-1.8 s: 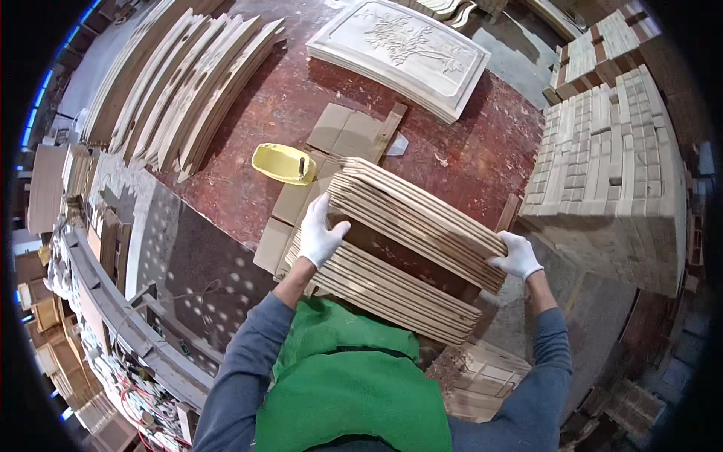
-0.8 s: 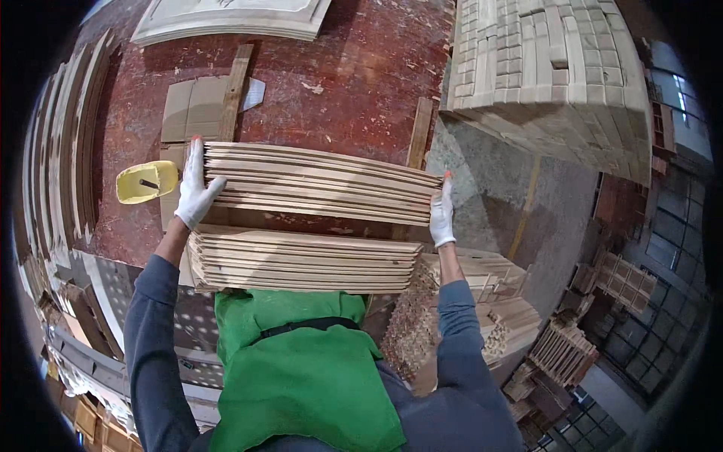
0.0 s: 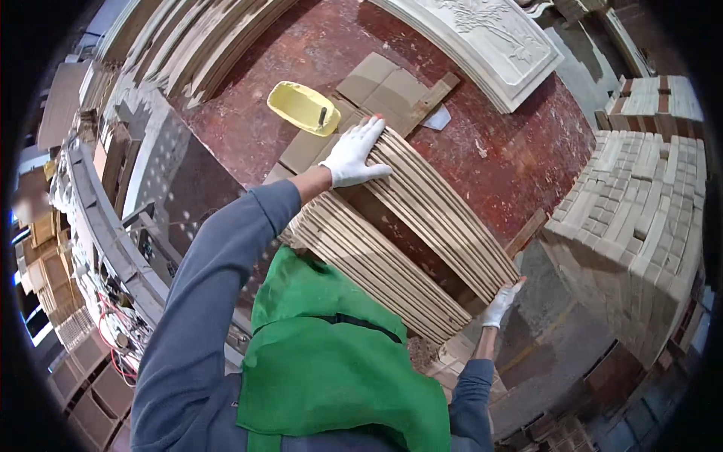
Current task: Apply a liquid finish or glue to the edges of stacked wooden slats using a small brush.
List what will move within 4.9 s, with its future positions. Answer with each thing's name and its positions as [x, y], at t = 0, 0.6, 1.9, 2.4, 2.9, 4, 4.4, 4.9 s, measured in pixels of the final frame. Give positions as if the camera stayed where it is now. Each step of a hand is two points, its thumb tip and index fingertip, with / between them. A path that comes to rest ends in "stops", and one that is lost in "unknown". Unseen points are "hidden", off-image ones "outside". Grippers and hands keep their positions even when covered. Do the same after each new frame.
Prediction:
bundle of wooden slats: [447, 215] [444, 215] [428, 208] stops
carved wooden panels: [480, 32] [480, 32] [480, 32] [480, 32] [471, 13] [466, 12] stops
left hand: [386, 168]/[382, 120] [385, 173]/[382, 123] [306, 190]/[288, 156] [277, 102]/[262, 84] [276, 103]/[262, 84] unknown
right hand: [509, 284]/[523, 276] [512, 284]/[526, 278] [476, 317]/[496, 312] [456, 64]/[474, 29] [394, 5]/outside outside stops

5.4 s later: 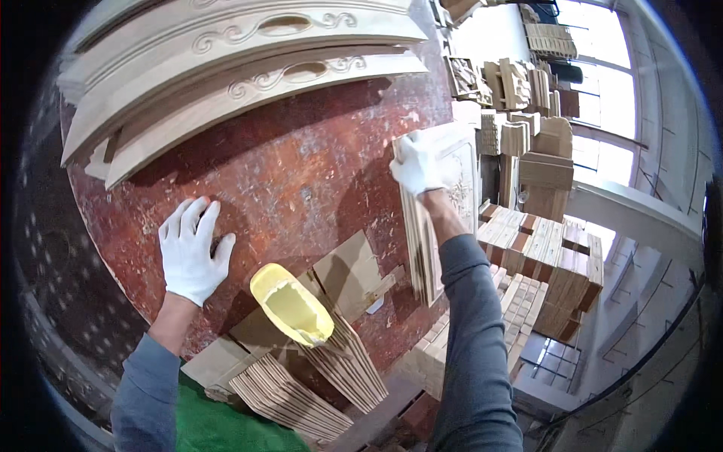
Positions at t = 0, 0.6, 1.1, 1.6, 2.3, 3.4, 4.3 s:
carved wooden panels: [450, 198] [445, 214] [449, 210] [452, 204] [444, 206] stops
yellow plastic glue container: [291, 304] [291, 304] [291, 304] [291, 304] [291, 304] [274, 312] [270, 321]
small glue brush: [324, 348] [324, 348] [324, 348] [324, 348] [324, 348] [308, 335] [306, 315]
left hand: [222, 238]/[215, 204] [212, 232]/[204, 200] [211, 231]/[203, 198] [215, 234]/[207, 201] [225, 241]/[223, 200] [235, 311]/[262, 274] [313, 396]/[329, 387]
right hand: [399, 160]/[400, 150] [394, 222]/[412, 194] [406, 214]/[420, 186] [403, 202]/[423, 183] [354, 313]/[361, 289] [321, 335]/[320, 326] [345, 306]/[336, 309]

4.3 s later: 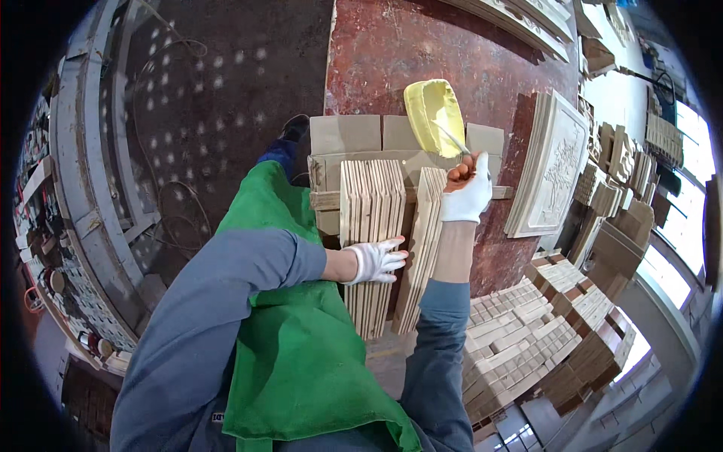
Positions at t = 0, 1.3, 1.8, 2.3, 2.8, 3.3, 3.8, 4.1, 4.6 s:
small glue brush: [454, 141] [388, 186] [380, 185] [377, 184] [365, 187] [364, 188] [366, 189] [367, 190] [393, 179]
left hand: [370, 273]/[389, 275] [381, 270]/[392, 271] [383, 271]/[393, 272] [390, 273]/[397, 269] [399, 273]/[403, 269] [397, 274]/[402, 270] [397, 274]/[402, 270] [397, 275]/[403, 273] [390, 277]/[397, 268]
right hand: [485, 154]/[475, 155] [404, 183]/[400, 184] [395, 176]/[393, 177] [395, 182]/[394, 180] [371, 189]/[372, 182] [364, 189]/[364, 181] unknown

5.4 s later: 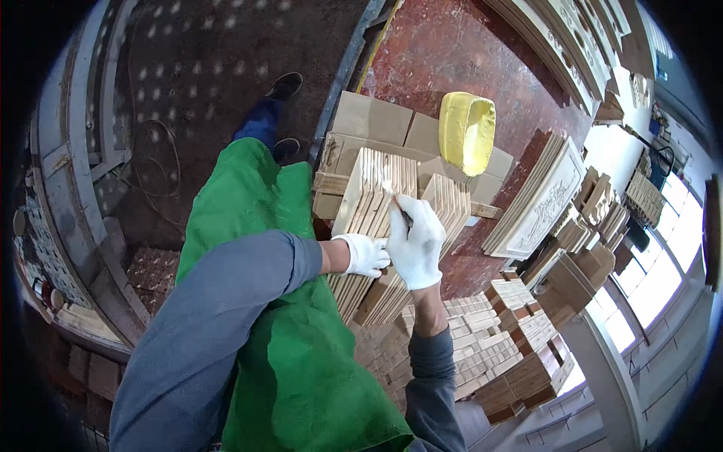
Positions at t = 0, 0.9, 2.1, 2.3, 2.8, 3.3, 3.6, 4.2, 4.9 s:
small glue brush: [396, 201] [407, 186] [397, 198] [402, 167] [385, 175] [395, 158] [381, 195] [373, 194] [379, 180]
left hand: [370, 265]/[375, 264] [371, 267]/[373, 262] [371, 266]/[376, 264] [370, 266]/[376, 263] [372, 269]/[377, 265] [373, 267]/[378, 264] [376, 269]/[380, 264] [383, 271]/[384, 265] [375, 268]/[380, 266]
right hand: [394, 200]/[395, 190] [419, 189]/[422, 186] [406, 194]/[405, 190] [407, 182]/[406, 179] [382, 184]/[386, 178] [397, 172]/[402, 166] [384, 195]/[388, 186] [371, 200]/[373, 191] [377, 180]/[378, 173]

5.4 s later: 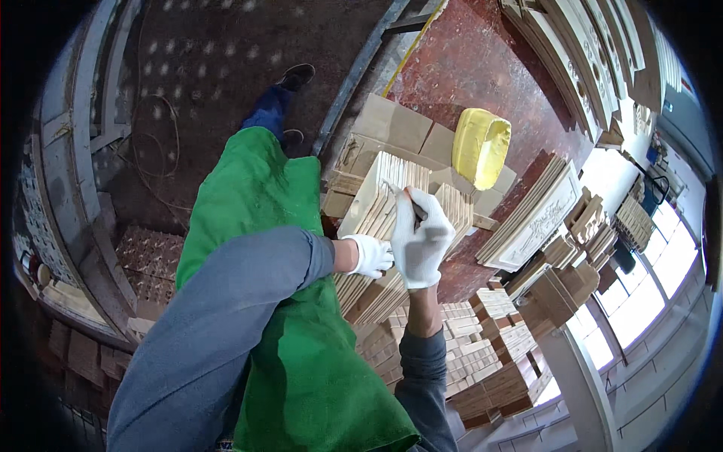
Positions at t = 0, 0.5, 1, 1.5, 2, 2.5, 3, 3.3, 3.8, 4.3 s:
small glue brush: [401, 195] [392, 212] [393, 205] [407, 179] [409, 185] [414, 203] [420, 203] [422, 178] [485, 183] [492, 173]
left hand: [374, 273]/[379, 267] [377, 274]/[381, 264] [375, 270]/[384, 263] [369, 271]/[376, 266] [362, 265]/[369, 265] [364, 259]/[371, 258] [363, 266]/[369, 266] stops
right hand: [396, 202]/[399, 197] [390, 219]/[392, 205] [395, 211]/[399, 199] [402, 181]/[405, 170] [412, 188]/[414, 179] [409, 211]/[410, 201] [427, 207]/[428, 201] [426, 186]/[427, 182] [488, 196]/[491, 191] [498, 179]/[500, 175]

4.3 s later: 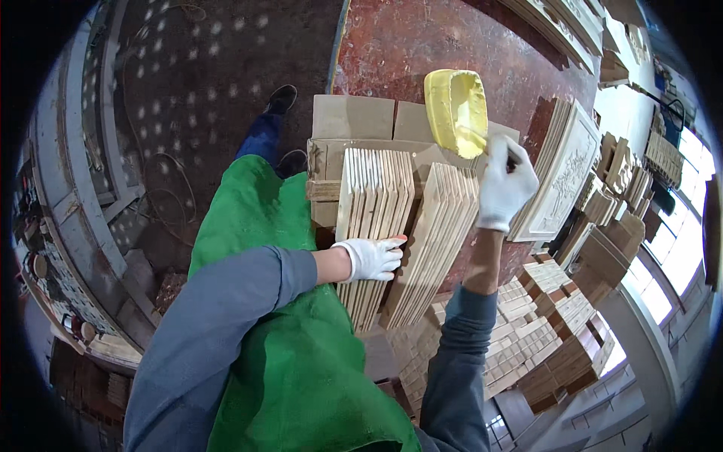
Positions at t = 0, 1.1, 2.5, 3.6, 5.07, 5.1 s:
small glue brush: [479, 137] [406, 190] [389, 185] [409, 181] [481, 133] [479, 132]
left hand: [376, 269]/[383, 268] [380, 270]/[392, 267] [386, 268]/[399, 257] [374, 269]/[384, 271] stops
right hand: [487, 140]/[490, 136] [410, 196]/[413, 185] [388, 196]/[386, 181] [420, 193]/[420, 185] [484, 137]/[487, 133] [481, 136]/[485, 132]

